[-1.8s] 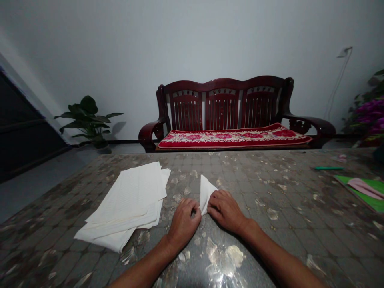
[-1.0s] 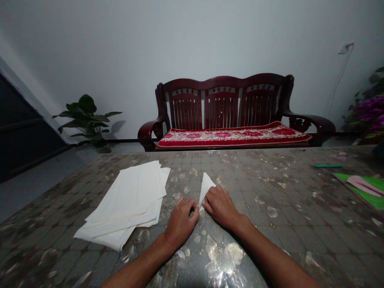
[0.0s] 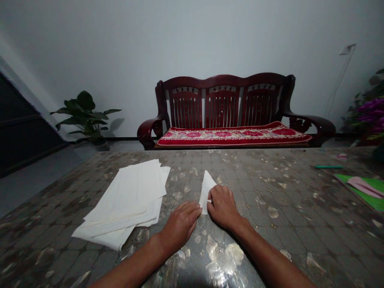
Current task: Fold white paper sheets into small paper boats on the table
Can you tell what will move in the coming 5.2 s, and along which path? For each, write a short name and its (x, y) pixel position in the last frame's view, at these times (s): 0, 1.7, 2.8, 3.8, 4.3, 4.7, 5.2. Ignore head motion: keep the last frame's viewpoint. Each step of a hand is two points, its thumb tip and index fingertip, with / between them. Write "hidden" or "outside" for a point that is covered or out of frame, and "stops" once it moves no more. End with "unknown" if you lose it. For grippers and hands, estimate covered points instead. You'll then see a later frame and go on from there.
folded white paper sheet: (207, 191) (209, 191) (216, 187) (221, 205) (221, 208) stops
right hand: (211, 201)/(210, 200) (207, 206)/(203, 201) (225, 180)/(226, 187) (225, 190)/(225, 189) (229, 190)/(230, 194) (228, 191)/(227, 192) (228, 191)/(225, 191)

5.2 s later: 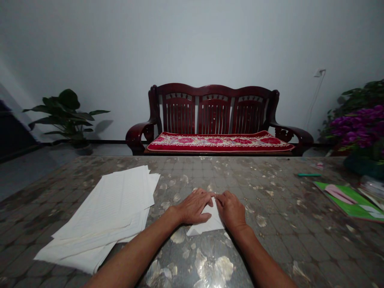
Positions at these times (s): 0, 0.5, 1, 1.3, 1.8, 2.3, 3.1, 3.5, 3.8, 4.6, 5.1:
folded white paper sheet: (210, 218) (208, 218) (208, 218) (207, 215) (206, 212) (207, 211) (207, 209) (207, 209) (208, 205) (205, 212) (205, 211)
left hand: (207, 216)/(216, 203) (206, 199)/(214, 198) (207, 197)/(215, 198) (192, 220)/(196, 211) (189, 224)/(190, 224) (191, 217)/(192, 216) (189, 210)/(193, 203) (187, 209)/(192, 202) (186, 205)/(190, 203) (197, 204)/(200, 204) (211, 205)/(207, 202)
right hand: (218, 200)/(215, 200) (218, 202)/(216, 203) (220, 209)/(217, 209) (219, 208)/(216, 209) (219, 206)/(217, 207) (218, 206)/(216, 205) (221, 205)/(213, 197) (221, 202)/(215, 194) (227, 198)/(221, 190) (218, 211)/(211, 200) (212, 200)/(210, 191)

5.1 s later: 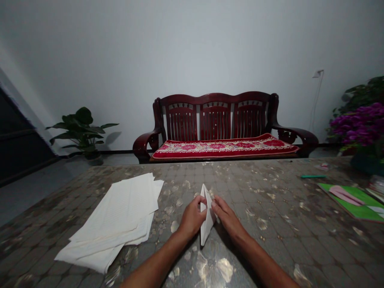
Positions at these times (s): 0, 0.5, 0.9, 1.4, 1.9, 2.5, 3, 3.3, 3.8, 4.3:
left hand: (212, 209)/(207, 206) (200, 206)/(201, 196) (193, 209)/(200, 202) (195, 212)/(200, 211) (197, 218)/(204, 212) (197, 220)/(205, 214) (201, 215)/(207, 210) (200, 218)/(208, 207) (201, 221)/(208, 209) (203, 226)/(208, 208)
right hand: (212, 203)/(212, 195) (213, 207)/(210, 191) (216, 211)/(211, 196) (218, 216)/(208, 202) (211, 220)/(204, 211) (214, 222)/(204, 215) (214, 216)/(206, 216) (211, 211)/(207, 206) (214, 228)/(205, 222) (213, 230)/(205, 222)

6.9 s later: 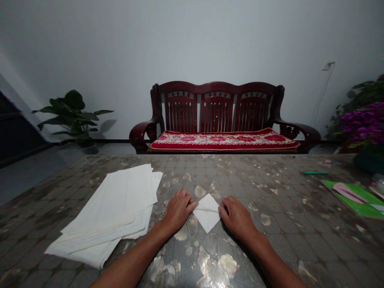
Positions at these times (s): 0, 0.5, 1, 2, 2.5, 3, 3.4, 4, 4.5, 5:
left hand: (195, 203)/(192, 208) (194, 203)/(192, 209) (194, 205)/(193, 209) (196, 206)/(194, 211) (200, 199)/(198, 205) (197, 200)/(196, 205) (197, 200)/(196, 205) (197, 200)/(196, 205) (197, 200)/(196, 204) (197, 201)/(196, 201)

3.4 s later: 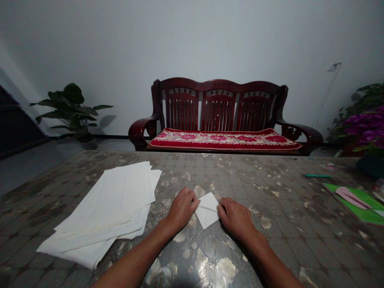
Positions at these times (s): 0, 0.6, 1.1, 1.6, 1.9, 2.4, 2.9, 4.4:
left hand: (196, 200)/(195, 206) (196, 200)/(195, 205) (196, 200)/(195, 204) (196, 201)/(196, 202) (194, 199)/(195, 202) (193, 206)/(202, 207) (206, 232)/(215, 212) (197, 229)/(204, 207)
right hand: (221, 206)/(222, 211) (221, 206)/(222, 211) (222, 206)/(222, 211) (221, 206)/(223, 211) (222, 206)/(222, 211) (221, 206)/(222, 211) (220, 205)/(223, 211) (219, 228)/(215, 206)

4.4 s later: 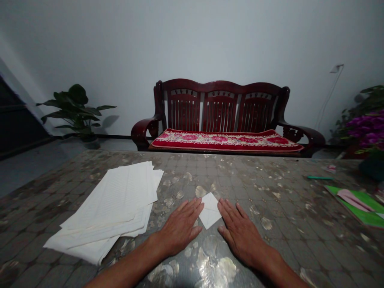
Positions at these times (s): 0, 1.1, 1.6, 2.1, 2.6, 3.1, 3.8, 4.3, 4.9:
folded white paper sheet: (209, 210) (212, 188) (213, 203) (206, 203) stops
left hand: (198, 229)/(205, 207) (207, 188)/(204, 185) (204, 209)/(210, 194) (197, 208)/(199, 208) (198, 206)/(194, 210) (195, 204)/(192, 209) (194, 203)/(192, 207) (192, 202)/(191, 206) (190, 204)/(192, 208)
right hand: (220, 228)/(216, 206) (222, 205)/(223, 182) (221, 206)/(218, 207) (218, 210)/(216, 210) (218, 207)/(220, 214) (219, 209)/(221, 212) (218, 205)/(221, 212) stops

